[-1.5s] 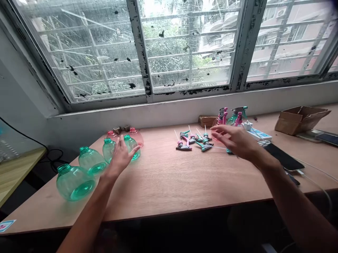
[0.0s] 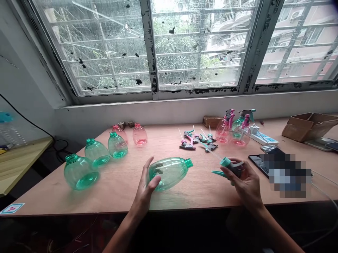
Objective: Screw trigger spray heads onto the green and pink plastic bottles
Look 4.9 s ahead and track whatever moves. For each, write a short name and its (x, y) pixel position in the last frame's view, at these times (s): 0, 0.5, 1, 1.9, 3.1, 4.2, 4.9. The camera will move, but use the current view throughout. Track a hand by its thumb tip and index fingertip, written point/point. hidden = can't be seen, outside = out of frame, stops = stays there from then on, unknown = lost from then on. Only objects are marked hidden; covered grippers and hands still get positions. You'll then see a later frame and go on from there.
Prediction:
translucent green plastic bottle: (168, 174) (159, 169) (171, 175) (180, 174) (181, 177) stops
teal and gray trigger spray head: (231, 168) (226, 173) (215, 178) stops
left hand: (157, 173)/(155, 159) (146, 166)/(154, 160) (157, 172)/(160, 162) (178, 183)/(169, 162) (180, 189)/(167, 160) stops
right hand: (222, 169)/(227, 163) (219, 174)/(219, 170) (207, 179)/(207, 172) (202, 180)/(201, 172) (203, 181)/(201, 175) stops

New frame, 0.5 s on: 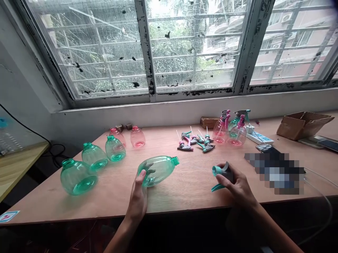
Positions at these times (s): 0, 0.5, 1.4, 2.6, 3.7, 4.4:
translucent green plastic bottle: (157, 171) (168, 177) (178, 175) (179, 179) stops
teal and gray trigger spray head: (223, 174) (212, 179) stops
left hand: (143, 168)/(152, 162) (154, 174)/(158, 164) (176, 185)/(167, 164) (177, 191)/(165, 162) stops
right hand: (216, 175)/(216, 170) (204, 180)/(204, 173) (199, 181)/(198, 173) (200, 182)/(198, 176) stops

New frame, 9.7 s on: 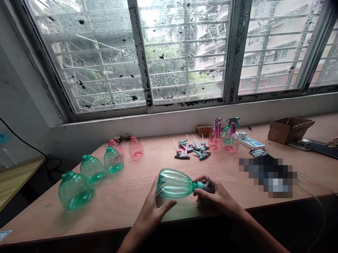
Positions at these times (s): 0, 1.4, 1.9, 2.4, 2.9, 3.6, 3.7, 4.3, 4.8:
left hand: (173, 197)/(163, 171) (175, 200)/(162, 171) (176, 200)/(166, 175) (175, 198)/(163, 171) (171, 196)/(160, 170) (172, 196)/(163, 171) (172, 196)/(161, 170) (174, 197)/(165, 172) (168, 191)/(162, 170)

